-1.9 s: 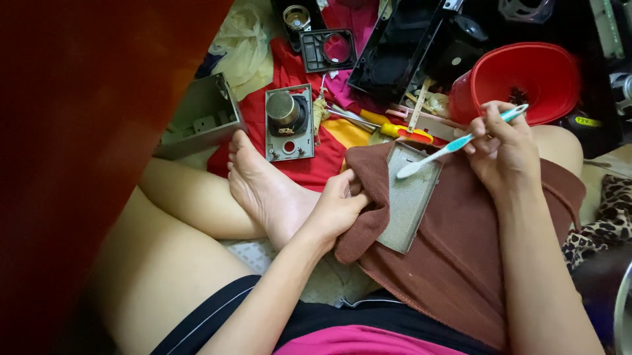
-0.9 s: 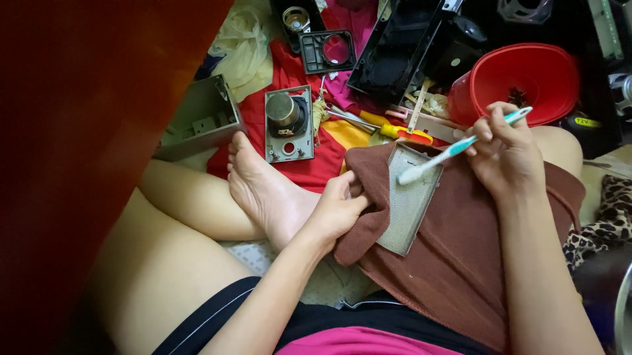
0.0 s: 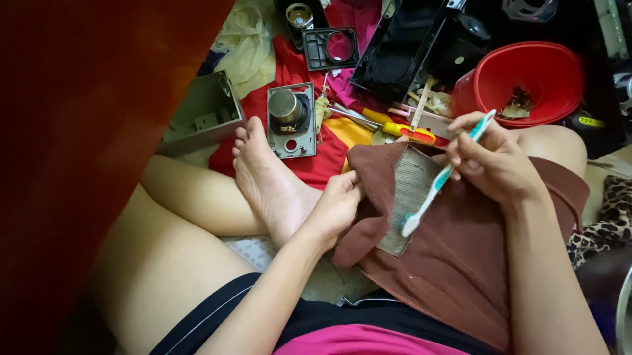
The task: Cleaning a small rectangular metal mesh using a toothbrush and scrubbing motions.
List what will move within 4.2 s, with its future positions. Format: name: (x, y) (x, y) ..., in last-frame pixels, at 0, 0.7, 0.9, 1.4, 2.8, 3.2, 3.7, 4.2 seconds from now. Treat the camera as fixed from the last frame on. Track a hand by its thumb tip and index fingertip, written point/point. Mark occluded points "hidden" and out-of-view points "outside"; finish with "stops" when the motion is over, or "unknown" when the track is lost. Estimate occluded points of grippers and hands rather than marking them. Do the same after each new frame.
white and teal toothbrush: (445, 174) (459, 161) (461, 161) (462, 146) (463, 145) (462, 148) (455, 150) (456, 149)
grey plastic speaker housing: (200, 114) (200, 114) (200, 114) (200, 114) (200, 114) (221, 102) (271, 39) (332, 35)
left hand: (369, 182)/(384, 181) (375, 179)/(382, 182) (379, 185)/(386, 186) (387, 185)/(388, 181) (231, 125)/(248, 139) (225, 111)/(237, 123) (272, 65)/(285, 80) (323, 55)/(328, 81)
right hand: (464, 136)/(453, 126) (488, 119)/(479, 112) (491, 118)/(483, 110) (521, 92)/(487, 103) (477, 101)/(476, 95) (476, 106)/(476, 101) (465, 110)/(464, 105) (467, 110)/(468, 105)

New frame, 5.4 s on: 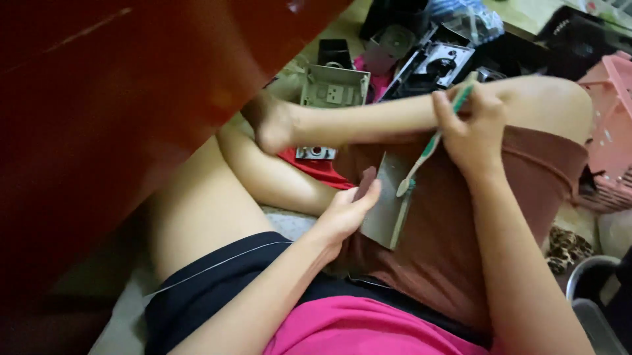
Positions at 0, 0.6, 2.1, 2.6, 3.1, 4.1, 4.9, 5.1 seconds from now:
white and teal toothbrush: (433, 142) (380, 140) (379, 149) (332, 179) (319, 186) (328, 188) (304, 158) (285, 159)
rectangular metal mesh: (388, 200) (350, 193) (342, 194) (327, 205) (321, 208) (330, 212) (307, 191) (282, 197)
brown cloth: (449, 227) (419, 217) (417, 210) stops
speaker driver on grey panel: (316, 151) (316, 151) (316, 151) (316, 151) (301, 129) (337, 134) hidden hidden
left hand: (383, 177)/(381, 187) (311, 157)/(352, 167) (322, 158)/(349, 165) (343, 193)/(320, 191) (333, 189)/(313, 195) (338, 190)/(313, 197) (315, 170)/(300, 163) (288, 171)/(275, 171)
right hand: (435, 97)/(445, 99) (377, 87)/(385, 96) (378, 97)/(385, 111) (309, 149)/(318, 152) (301, 151)/(305, 148) (338, 147)/(340, 144) (271, 120)/(287, 127) (259, 121)/(267, 128)

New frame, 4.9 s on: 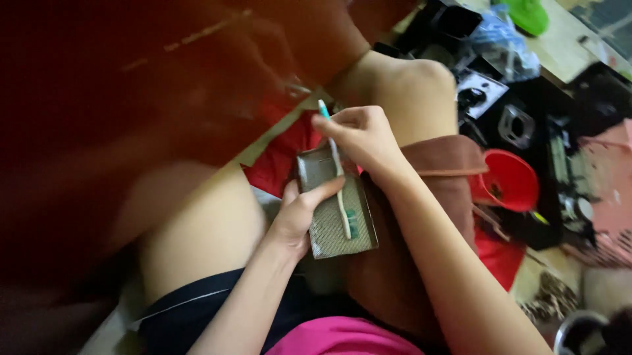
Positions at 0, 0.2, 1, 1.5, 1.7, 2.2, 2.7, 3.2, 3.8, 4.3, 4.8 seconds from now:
white and teal toothbrush: (338, 168) (319, 165) (432, 194) (442, 197) (448, 194) (456, 186) (476, 178) (487, 176) (486, 177) (468, 194) (422, 195)
rectangular metal mesh: (337, 202) (312, 204) (379, 185) (346, 117) (352, 108) (380, 112) (382, 108) (376, 118) (379, 126) (381, 136) (371, 186)
brown cloth: (405, 232) (405, 232) (361, 228) (382, 173) (398, 166) (420, 158) (419, 156) (414, 167) (410, 172) (401, 170) (374, 206)
left hand: (351, 183)/(332, 171) (325, 180)/(304, 173) (404, 172)/(388, 170) (368, 121)/(352, 116) (377, 116)/(358, 109) (400, 124)/(382, 110) (408, 120)/(389, 111) (403, 130)/(384, 121) (410, 128)/(394, 129) (412, 135)/(393, 134) (405, 171)/(382, 176)
right hand: (313, 123)/(324, 132) (301, 122)/(306, 130) (465, 192)/(457, 199) (473, 206)/(465, 211) (480, 205)/(471, 209) (488, 194)/(479, 199) (511, 187)/(500, 193) (525, 185)/(514, 194) (523, 188)/(510, 196) (499, 196)/(487, 201) (454, 186)/(445, 192)

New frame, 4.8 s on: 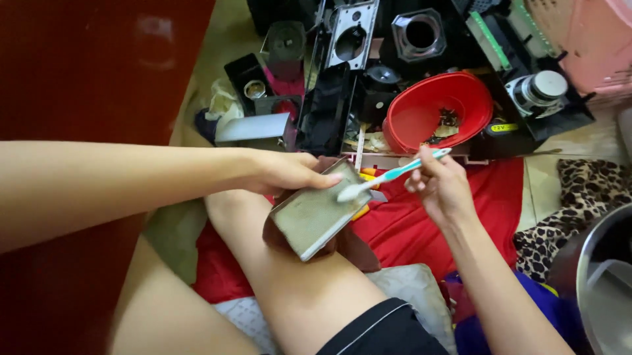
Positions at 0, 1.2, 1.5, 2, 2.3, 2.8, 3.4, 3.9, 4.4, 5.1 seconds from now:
white and teal toothbrush: (393, 175) (215, 292) (178, 343) (178, 336) (164, 320) (188, 320) (185, 277) (195, 319) (174, 343) (218, 312)
rectangular metal mesh: (320, 209) (214, 334) outside outside outside (190, 353) (188, 309) (218, 349) outside outside
brown cloth: (331, 237) (249, 265) (183, 281) (166, 277) (162, 269) (203, 270) (243, 266) (186, 261) stops
left hand: (344, 177)/(333, 181) (210, 318)/(223, 288) outside/(169, 311) outside/(186, 332) (165, 350)/(178, 316) (190, 346)/(195, 320) (199, 305)/(182, 275) (209, 341)/(210, 312) outside/(191, 346) (165, 352)/(194, 329)
right hand: (425, 145)/(420, 155) outside (306, 286)/(300, 282) (262, 245)/(256, 236) (238, 340)/(248, 316) outside outside outside (243, 343)/outside (209, 283)/(215, 299)

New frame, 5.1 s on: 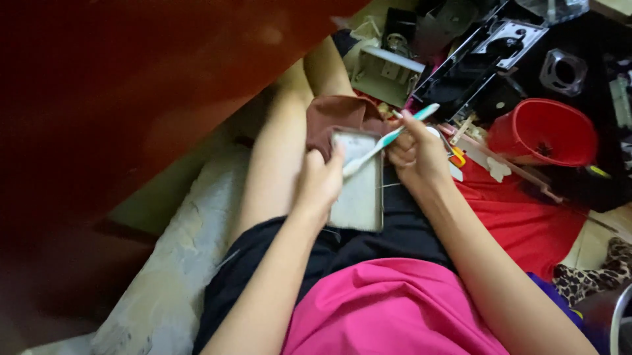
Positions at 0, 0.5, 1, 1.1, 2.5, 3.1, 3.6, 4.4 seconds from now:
white and teal toothbrush: (388, 140) (382, 141) (432, 135) (426, 135) (394, 133) (402, 127) (417, 137) (352, 123)
rectangular metal mesh: (355, 180) (329, 162) (356, 167) (349, 166) (327, 155) (315, 156) (333, 150) (340, 176)
brown cloth: (341, 118) (341, 118) (341, 118) (341, 118) (341, 118) (341, 118) (341, 118) (364, 139)
left hand: (341, 145)/(333, 160) (310, 121)/(310, 125) (326, 136)/(346, 135) (331, 122)/(325, 128) (298, 112)/(293, 117) (286, 122)/(299, 110) (304, 106)/(331, 94) (351, 155)/(333, 160)
right hand: (405, 109)/(397, 126) (391, 114)/(390, 126) (457, 112)/(446, 125) (446, 111)/(438, 123) (415, 108)/(410, 119) (435, 95)/(425, 108) (448, 110)/(425, 116) (365, 87)/(362, 95)

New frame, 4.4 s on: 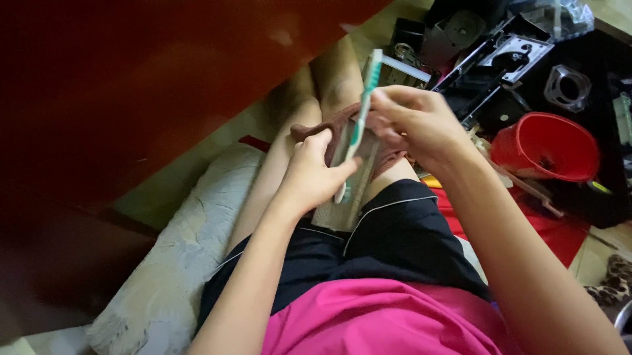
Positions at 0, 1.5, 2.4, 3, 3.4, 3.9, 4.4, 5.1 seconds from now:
white and teal toothbrush: (359, 126) (327, 137) (404, 130) (374, 160) (354, 167) (359, 147) (357, 160) (345, 179)
rectangular metal mesh: (346, 177) (324, 187) (315, 157) (326, 146) (317, 140) (304, 139) stops
brown cloth: (370, 143) (334, 160) stops
left hand: (357, 157)/(340, 162) (328, 163)/(322, 142) (324, 186)/(278, 137) (330, 182)/(290, 142) (324, 178)/(286, 143) (324, 165)/(277, 140) (316, 165)/(273, 143) (315, 171)/(274, 141)
right hand: (372, 91)/(369, 100) (318, 101)/(319, 120) (452, 124)/(415, 128) (372, 179)/(362, 175) (356, 194)/(348, 181) (359, 172)/(348, 157) (356, 176)/(352, 173) (350, 196)/(345, 196)

